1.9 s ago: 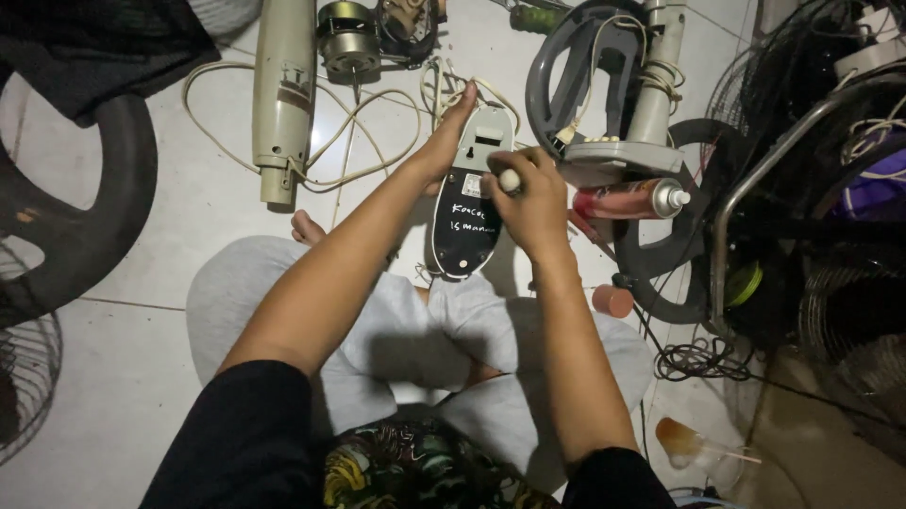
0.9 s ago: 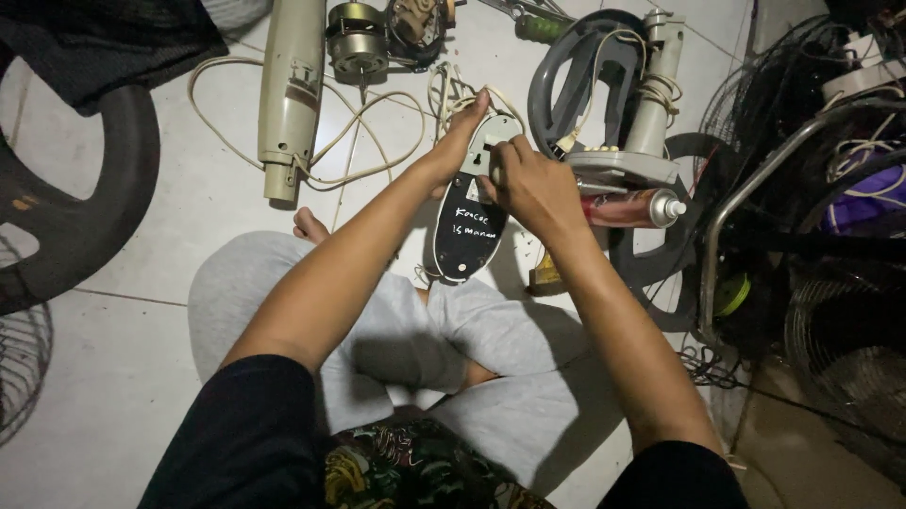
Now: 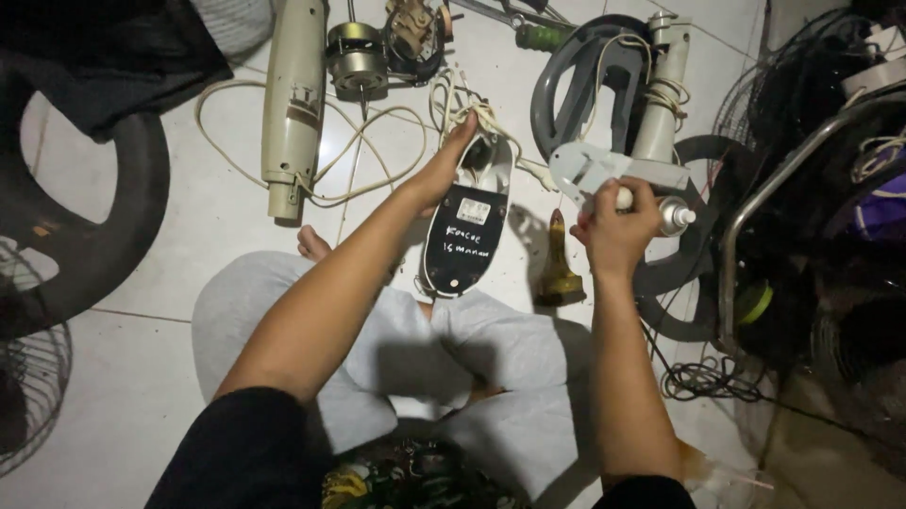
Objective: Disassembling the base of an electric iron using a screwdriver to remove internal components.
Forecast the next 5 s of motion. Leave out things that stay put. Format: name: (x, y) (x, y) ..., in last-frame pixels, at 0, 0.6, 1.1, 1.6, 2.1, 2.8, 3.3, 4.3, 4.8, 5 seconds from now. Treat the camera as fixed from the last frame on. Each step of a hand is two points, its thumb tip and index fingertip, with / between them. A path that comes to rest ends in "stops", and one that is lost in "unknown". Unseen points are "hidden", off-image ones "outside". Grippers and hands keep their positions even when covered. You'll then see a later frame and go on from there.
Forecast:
white oval appliance base with black plate: (469, 216) (481, 218) (481, 198) (484, 199) (490, 193) (500, 157) (500, 148) (513, 187) stops
screwdriver with red, white and black handle: (620, 198) (534, 223) hidden hidden hidden (621, 280) (670, 287) (638, 235) (629, 218) (626, 216)
left hand: (477, 111)/(472, 121) (457, 117)/(484, 119) (492, 149)/(498, 100) (488, 154)/(491, 87) (469, 151)/(462, 114) (499, 146)/(469, 71) (474, 145)/(466, 74) (486, 193)/(494, 106) stops
right hand: (609, 181)/(605, 183) (526, 199)/(524, 207) (496, 219)/(498, 219) (494, 223)/(497, 224) (502, 210)/(508, 211) (668, 266)/(667, 255) (742, 297)/(728, 287) (626, 228)/(678, 228) (615, 207)/(669, 203) (612, 206)/(668, 202)

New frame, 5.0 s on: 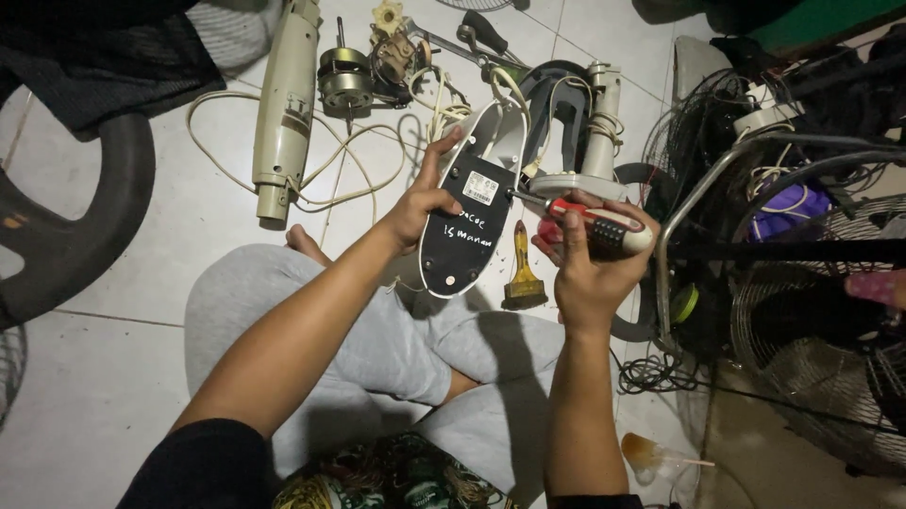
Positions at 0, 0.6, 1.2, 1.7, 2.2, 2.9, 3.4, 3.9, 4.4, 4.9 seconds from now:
screwdriver with red, white and black handle: (578, 215) (574, 219) (576, 227) (578, 224) (574, 227) (573, 221) (565, 221) (565, 214) stops
left hand: (449, 205)/(457, 134) (454, 211)/(461, 135) (472, 213)/(475, 139) (470, 215)/(474, 150) (472, 212)/(477, 143) (475, 214)/(480, 146) (463, 207)/(467, 142) (472, 207)/(476, 145) (469, 210)/(476, 144) (464, 205)/(472, 141)
right hand: (566, 207)/(609, 202) (557, 207)/(603, 203) (544, 209)/(605, 226) (543, 216)/(595, 213) (550, 240)/(581, 222) (576, 231)/(606, 208) (603, 247)/(575, 229) (577, 221)/(606, 172) (570, 231)/(580, 212) (578, 217)/(601, 188)

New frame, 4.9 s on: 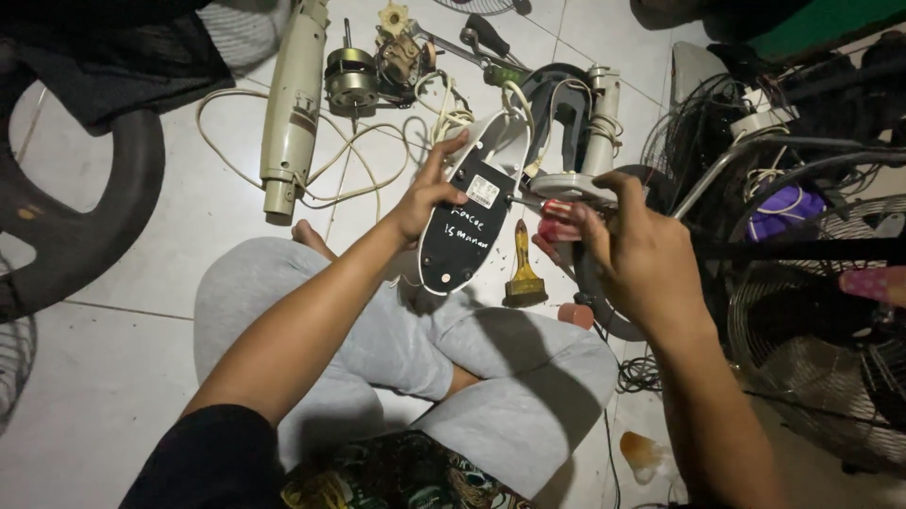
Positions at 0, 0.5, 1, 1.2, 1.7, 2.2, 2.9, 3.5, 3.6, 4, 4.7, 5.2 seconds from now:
screwdriver with red, white and black handle: (565, 209) (564, 207) (571, 209) (560, 208) (570, 198) stops
right hand: (579, 212)/(601, 185) (601, 226)/(585, 189) (554, 221)/(612, 194) (568, 236)/(585, 180) (559, 194)/(602, 164) (560, 187)/(577, 168) (578, 237)/(582, 199) (578, 219)/(566, 206) (569, 208)/(587, 169) (568, 208)/(564, 159) (577, 216)/(570, 171) (581, 226)/(571, 175)

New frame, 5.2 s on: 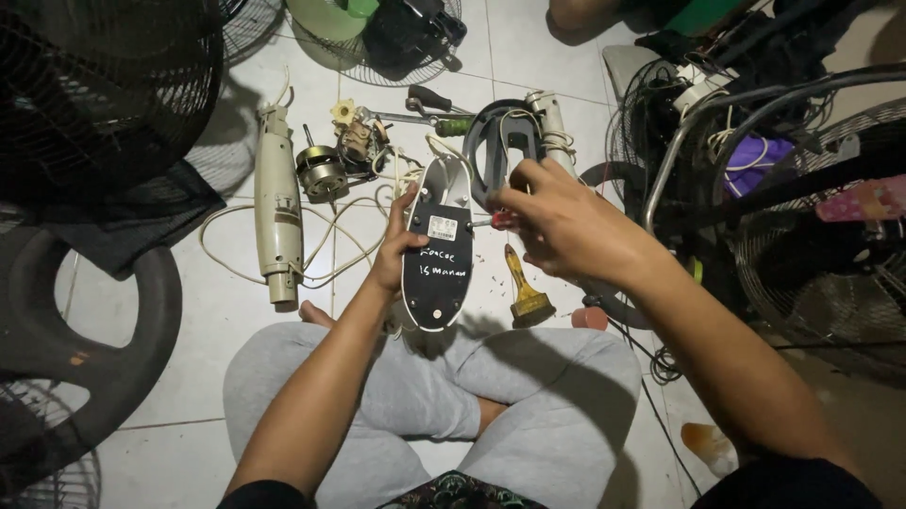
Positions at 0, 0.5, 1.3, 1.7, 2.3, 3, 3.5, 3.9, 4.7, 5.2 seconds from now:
screwdriver with red, white and black handle: (504, 221) (501, 220) (512, 220) (516, 219) (524, 216) (477, 206) (473, 202) (497, 206) (546, 204) (543, 209)
right hand: (524, 242)/(499, 201) (519, 239)/(486, 180) (529, 241)/(503, 195) (531, 238)/(519, 199) (547, 229)/(544, 210) (463, 228)/(484, 218) (472, 231)/(483, 218) (484, 236)/(487, 210) (508, 244)/(525, 218) (509, 241)/(523, 225)

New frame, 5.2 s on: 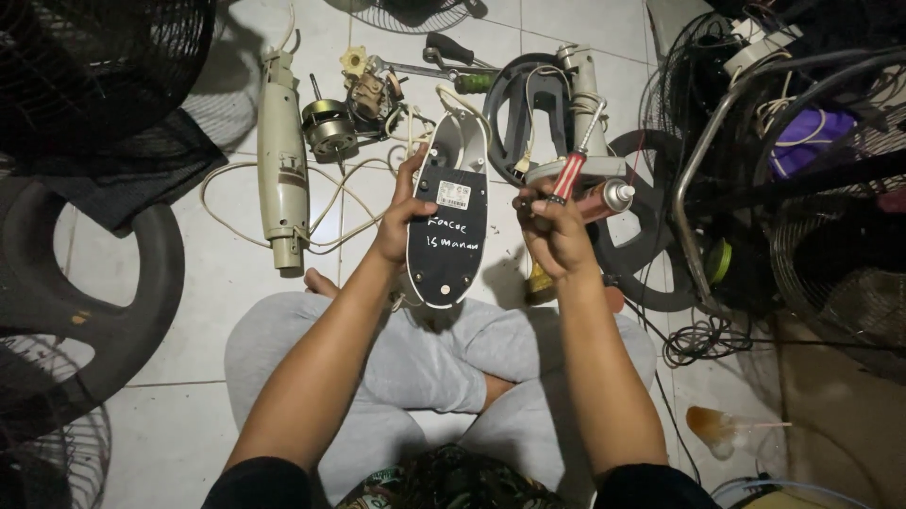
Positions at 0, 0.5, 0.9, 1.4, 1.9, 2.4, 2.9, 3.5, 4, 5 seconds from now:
screwdriver with red, white and black handle: (569, 174) (528, 215) (493, 235) (538, 213) (515, 218) (482, 202) (487, 193) (486, 196) (483, 189) (483, 188)
left hand: (428, 207)/(428, 153) (425, 205)/(424, 155) (424, 207)/(425, 155) (425, 204)/(425, 150) (418, 176)/(430, 148) (421, 174)/(436, 150) (433, 175)/(443, 148) (442, 176)/(445, 147) (447, 178)/(450, 151) (442, 173)/(446, 147)
right hand: (529, 208)/(546, 190) (499, 240)/(509, 233) (485, 254)/(492, 240) (523, 226)/(536, 223) (515, 229)/(529, 211) (484, 207)/(497, 195) (491, 198)/(509, 192) (489, 198)/(507, 197) (511, 215)/(481, 197) (499, 226)/(500, 185)

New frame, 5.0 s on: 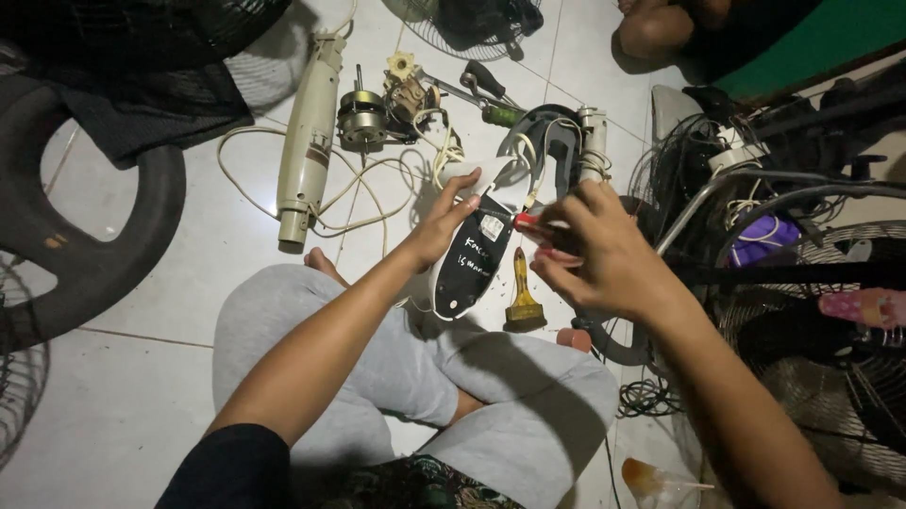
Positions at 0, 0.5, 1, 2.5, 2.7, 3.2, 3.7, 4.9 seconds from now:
right hand: (536, 260)/(546, 224) (547, 247)/(532, 215) (539, 240)/(528, 206) (557, 229)/(550, 194) (562, 243)/(529, 200) (559, 231)/(558, 190) (553, 235)/(552, 197) (561, 219)/(564, 190)

